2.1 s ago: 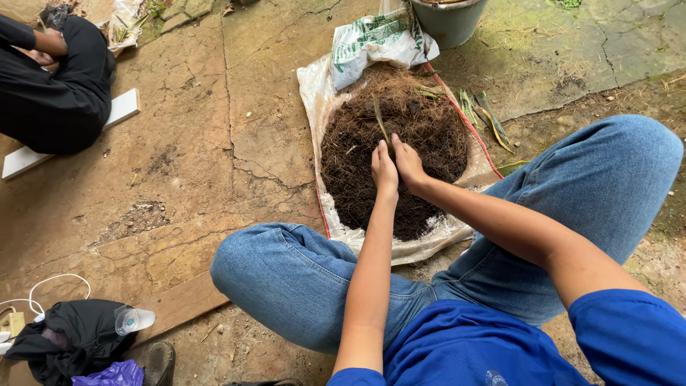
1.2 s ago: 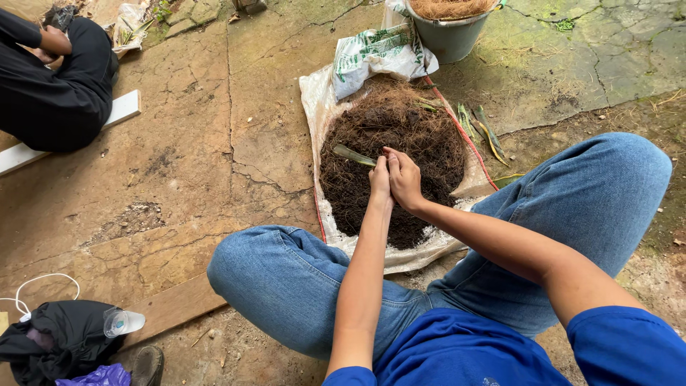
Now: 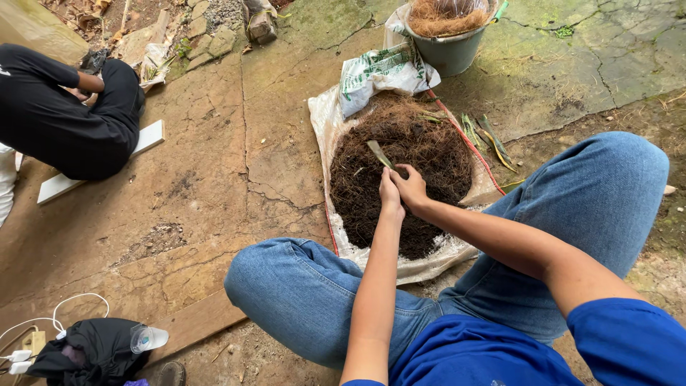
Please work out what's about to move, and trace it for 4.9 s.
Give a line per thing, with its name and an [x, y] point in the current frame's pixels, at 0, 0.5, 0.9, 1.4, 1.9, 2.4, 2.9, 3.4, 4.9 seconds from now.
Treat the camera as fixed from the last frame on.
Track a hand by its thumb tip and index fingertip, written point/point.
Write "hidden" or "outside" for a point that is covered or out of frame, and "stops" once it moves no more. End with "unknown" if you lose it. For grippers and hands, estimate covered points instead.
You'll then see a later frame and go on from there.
left hand: [381, 170]/[395, 171] [386, 169]/[392, 171] [392, 165]/[395, 168] [394, 164]/[396, 169] [399, 160]/[398, 161] [386, 163]/[389, 169] [404, 158]/[396, 159] [386, 158]/[391, 164] [385, 165]/[395, 174]
right hand: [392, 172]/[397, 170] [399, 161]/[395, 174] [405, 163]/[398, 177] [404, 161]/[393, 171] [404, 157]/[399, 169] [397, 163]/[396, 167] [412, 150]/[401, 165] [401, 158]/[390, 163] [393, 166]/[395, 176]

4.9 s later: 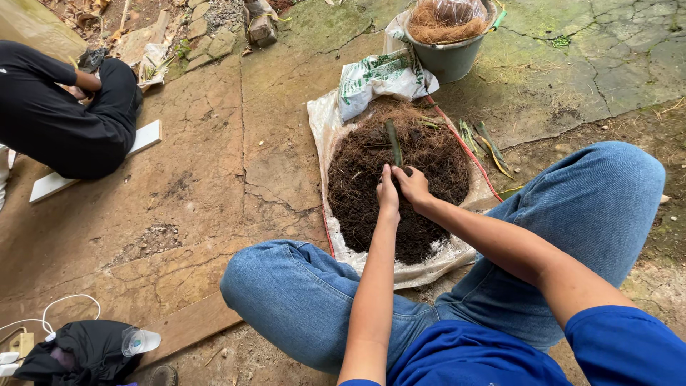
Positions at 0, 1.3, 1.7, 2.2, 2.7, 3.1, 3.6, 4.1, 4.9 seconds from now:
green leaf cutting with soil ball: [398, 169] [381, 171] [383, 173] [380, 180] [386, 171] [381, 187] [386, 204] [386, 207] [390, 185]
left hand: [386, 166]/[395, 176] [385, 168]/[394, 170] [387, 170]/[395, 166] [370, 173]/[379, 172] [373, 171]/[384, 172] [370, 186]/[381, 186] [374, 199]/[384, 201] [376, 205]/[383, 206] [378, 178]/[392, 180]
right hand: [394, 168]/[395, 178] [391, 169]/[393, 150] [394, 171]/[390, 150] [391, 164]/[384, 169] [391, 187]/[392, 171] [392, 191]/[391, 180] [403, 250]/[413, 226] [396, 236]/[403, 222] [413, 149]/[411, 162]

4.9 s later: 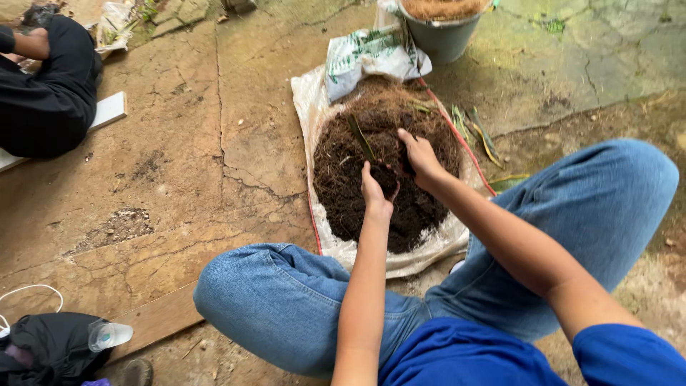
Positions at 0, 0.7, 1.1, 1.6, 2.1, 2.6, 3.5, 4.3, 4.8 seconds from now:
right hand: [404, 133]/[401, 146] [388, 154]/[386, 161] [382, 162]/[383, 152] [387, 157]/[381, 155] [387, 162]/[383, 154] [387, 162]/[383, 156] [384, 162]/[381, 159] [391, 149]/[377, 146] [395, 150]/[380, 160]

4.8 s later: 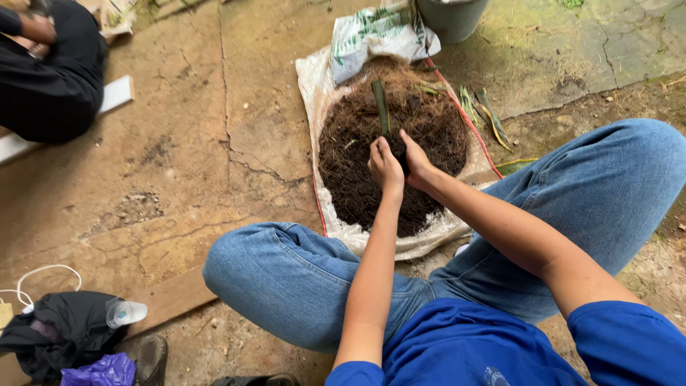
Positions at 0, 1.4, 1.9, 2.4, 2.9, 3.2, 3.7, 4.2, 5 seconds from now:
green leaf cutting with soil ball: [392, 143] [390, 150] [389, 147] [382, 160] [375, 155] [369, 154] [407, 160] [396, 164] [379, 176]
left hand: [381, 140]/[387, 143] [362, 148]/[384, 156] [368, 160]/[383, 162] [355, 168]/[367, 170] [355, 171]/[372, 166] [359, 161]/[370, 163] [401, 163]/[392, 175] [401, 166]/[390, 178] [387, 171]/[387, 180]
right hand: [402, 132]/[387, 142] [407, 141]/[394, 153] [392, 151]/[387, 152] [387, 143]/[388, 148] [368, 167]/[378, 142] [369, 166]/[375, 145] [380, 137]/[347, 145] [373, 133]/[355, 138] [392, 178]/[396, 175]

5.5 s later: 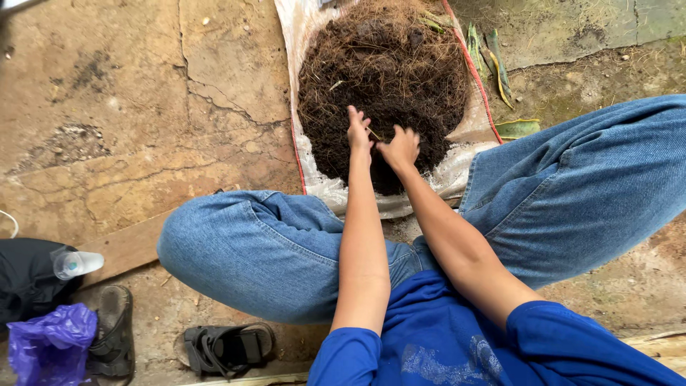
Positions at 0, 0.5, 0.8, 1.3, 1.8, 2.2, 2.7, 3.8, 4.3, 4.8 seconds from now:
left hand: [351, 108]/[360, 112] [376, 85]/[383, 79] [377, 124]/[366, 120] [351, 100]/[378, 88] [364, 86]/[372, 70] [361, 116]/[361, 115] [373, 88]/[376, 88] [372, 62]/[374, 51] [428, 88]/[423, 67] [398, 81]/[401, 84]
right hand: [379, 139]/[395, 122] [388, 81]/[377, 85] [401, 91]/[391, 97] [362, 70]/[379, 57] [379, 89]/[384, 76] [383, 75]/[371, 68] [385, 95]/[372, 105] [373, 82]/[373, 81] [414, 62]/[421, 62] [393, 132]/[398, 111]

